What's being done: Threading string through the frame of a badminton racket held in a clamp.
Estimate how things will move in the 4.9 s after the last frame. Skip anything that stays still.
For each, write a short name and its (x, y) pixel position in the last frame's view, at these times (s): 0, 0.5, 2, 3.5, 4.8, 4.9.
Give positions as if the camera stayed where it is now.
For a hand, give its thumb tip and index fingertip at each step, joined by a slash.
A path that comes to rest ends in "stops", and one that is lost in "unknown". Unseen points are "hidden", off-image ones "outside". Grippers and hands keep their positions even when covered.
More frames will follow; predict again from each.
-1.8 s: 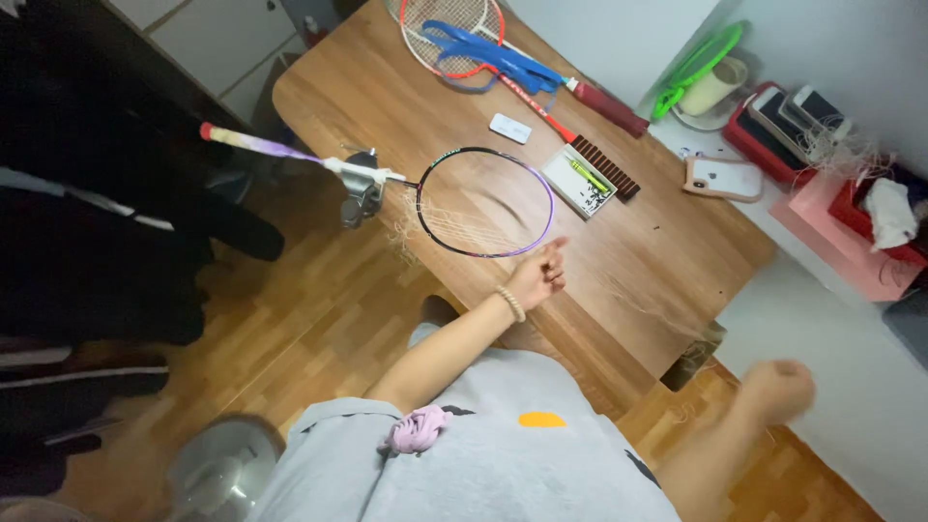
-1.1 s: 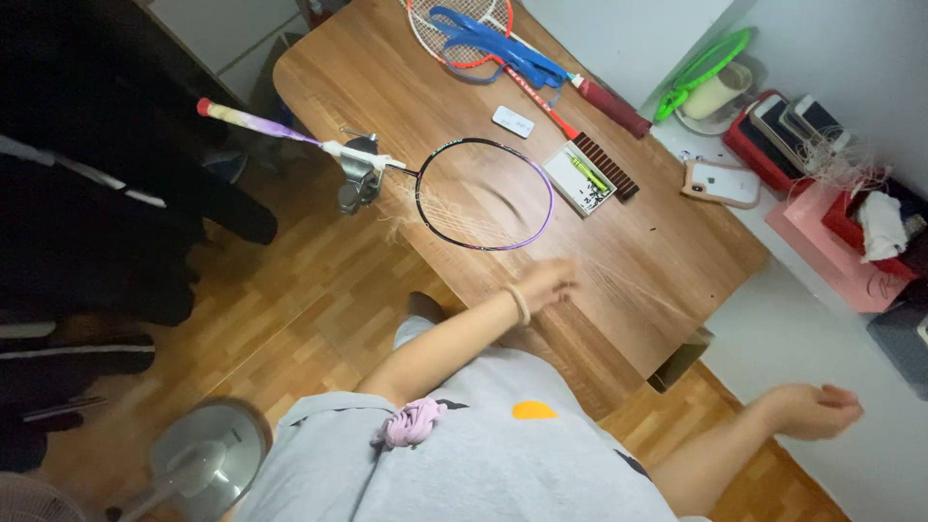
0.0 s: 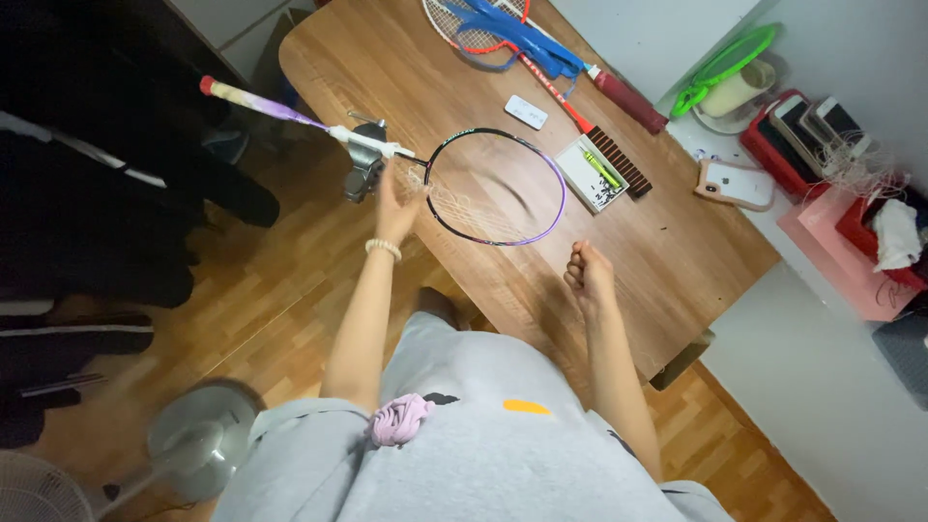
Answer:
white racket string: (457, 207) (450, 206) (474, 216) (476, 215) (473, 220) (470, 220)
left hand: (420, 186)/(392, 162) (334, 331)/(345, 329) (568, 320)/(577, 316) (594, 408)/(601, 407) (554, 239)/(567, 239) (553, 239)/(562, 246)
right hand: (586, 239)/(578, 250) (622, 242)/(613, 254) (662, 275)/(655, 265) (627, 298)/(613, 301) (736, 342)/(734, 331) (684, 310)/(682, 303)

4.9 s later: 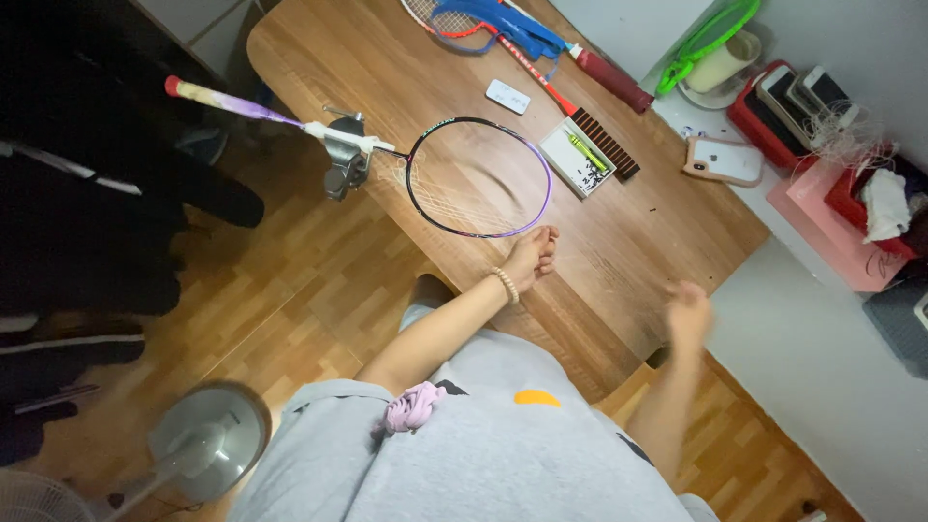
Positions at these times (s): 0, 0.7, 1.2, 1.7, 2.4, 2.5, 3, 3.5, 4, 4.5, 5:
left hand: (547, 228)/(556, 234) (394, 182)/(384, 174) (289, 278)/(286, 278) (334, 257)/(341, 252) (264, 237)/(263, 226) (221, 281)/(207, 280) (404, 211)/(386, 180) (393, 236)/(402, 237) (297, 292)/(301, 286) (378, 210)/(380, 199) (394, 192)/(392, 190)
right hand: (682, 292)/(679, 285) (574, 243)/(561, 254) (577, 240)/(566, 252) (714, 271)/(710, 263) (792, 345)/(789, 337) (789, 336)/(784, 330) (582, 228)/(570, 227) (614, 240)/(602, 251) (680, 263)/(680, 264) (676, 259)/(659, 263) (643, 253)/(630, 261)

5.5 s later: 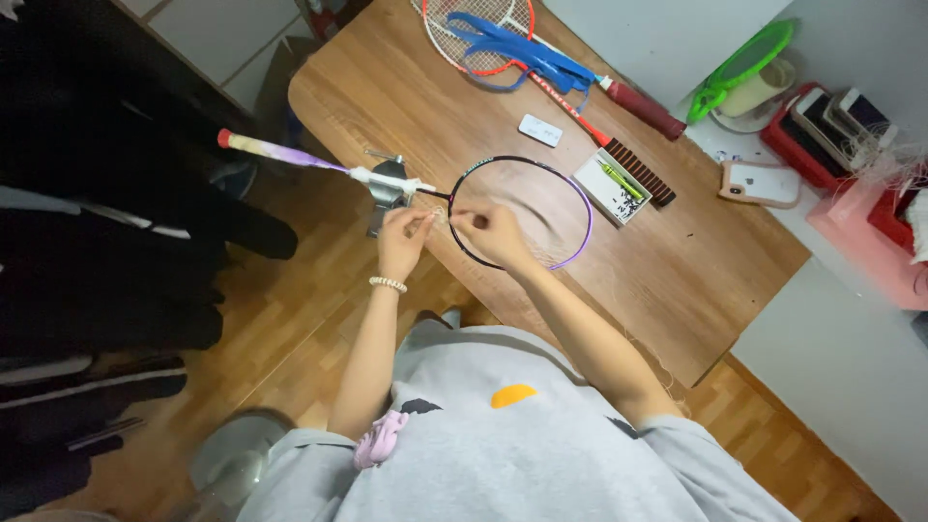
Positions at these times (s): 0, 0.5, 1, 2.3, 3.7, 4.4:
white racket string: (441, 220) (439, 226) (444, 222) (464, 259) (448, 236) (438, 247)
left hand: (431, 218)/(427, 213) (438, 232)/(434, 224) (432, 226)/(437, 217) (342, 303)/(348, 306) (427, 243)/(433, 246) (424, 253)/(432, 254)
right hand: (455, 219)/(457, 211) (441, 231)/(446, 228) (473, 205)/(468, 210) (466, 253)/(461, 269) (503, 265)/(501, 273) (439, 242)/(445, 239)

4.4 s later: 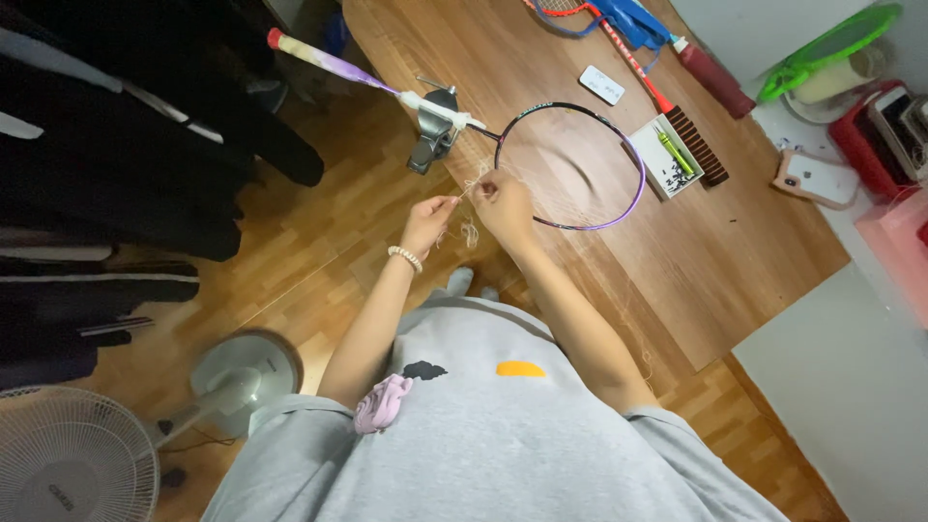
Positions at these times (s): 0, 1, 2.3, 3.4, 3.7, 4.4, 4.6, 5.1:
white racket string: (470, 196) (489, 191) (492, 191) (493, 188) (492, 187) (476, 188) (473, 184) (469, 176)
left hand: (453, 200)/(461, 202) (467, 194)/(470, 203) (467, 195)/(469, 204) (469, 195)/(472, 206) (467, 193)/(470, 203) (459, 174)/(460, 179) (463, 178)/(459, 182) (455, 171)/(451, 177)
right hand: (473, 190)/(479, 188) (523, 183)/(519, 187) (517, 182)/(514, 186) (515, 182)/(512, 186) (512, 189)/(513, 182) (495, 192)/(485, 183) (481, 194)/(492, 171) (479, 172)/(483, 167)

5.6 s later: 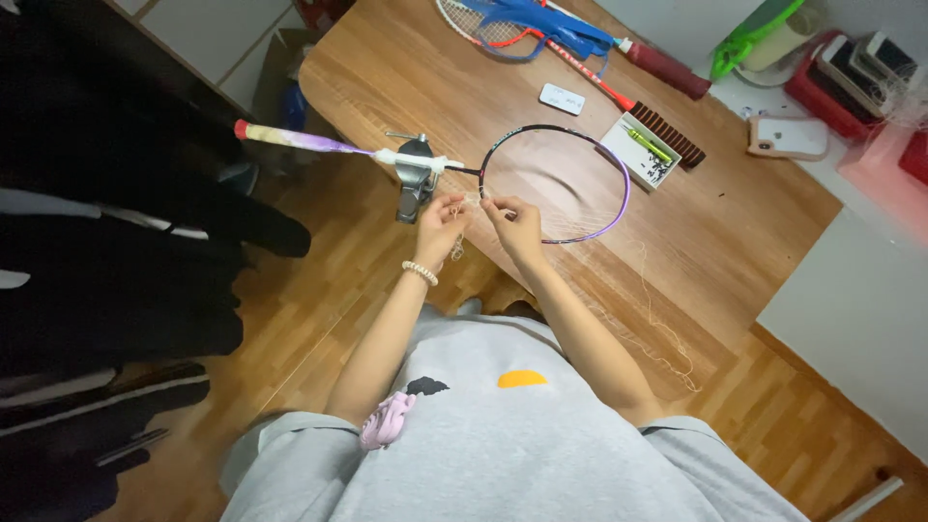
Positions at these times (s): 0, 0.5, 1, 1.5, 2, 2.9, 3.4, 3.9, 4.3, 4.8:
white racket string: (473, 204) (474, 203) (469, 201) (474, 203) (475, 197) (474, 204) (488, 215) (490, 217) (492, 228) (483, 234)
white phone in pink case: (787, 138) (787, 138) (787, 138) (787, 138) (787, 138) (787, 138) (794, 138) (803, 131) (808, 120) (808, 132)
left hand: (469, 212)/(464, 198) (471, 205)/(472, 203) (468, 202)/(472, 209) (470, 203)/(472, 214) (473, 201)/(477, 209) (470, 213)/(463, 215) (492, 232)/(487, 220) (492, 229)/(486, 223) (486, 235)/(485, 231) (483, 249)/(485, 246)
right hand: (486, 202)/(488, 203) (483, 204)/(483, 203) (481, 203)/(483, 205) (483, 198)/(484, 201) (479, 201)/(481, 200) (787, 164)/(796, 141) (816, 143)/(795, 114) (801, 155)/(796, 110) (791, 118)/(813, 103) (521, 239)/(523, 239)

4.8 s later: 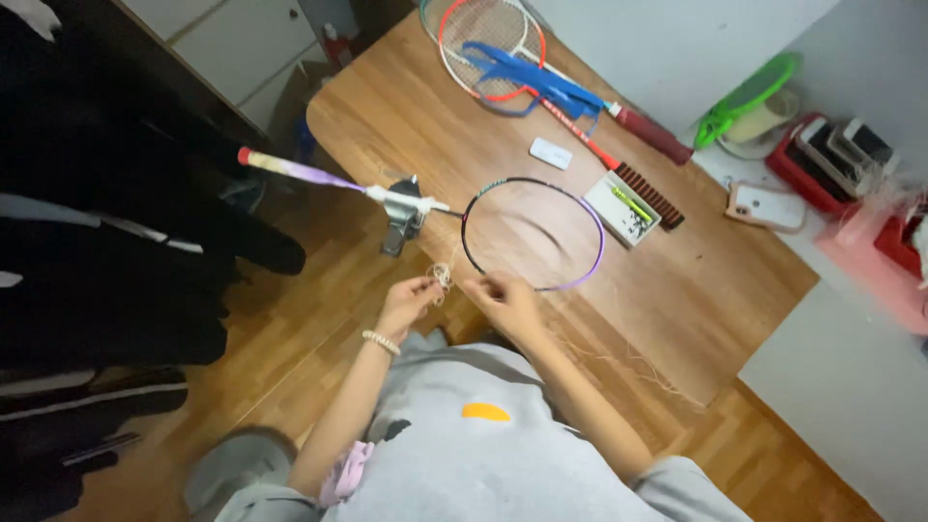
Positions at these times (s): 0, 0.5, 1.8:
white racket string: (441, 277) (423, 273) (418, 281)
left hand: (438, 291)/(442, 288) (418, 290)/(425, 288) (409, 302)/(412, 280)
right hand: (470, 287)/(474, 287) (432, 279)/(429, 281) (431, 291)/(428, 291)

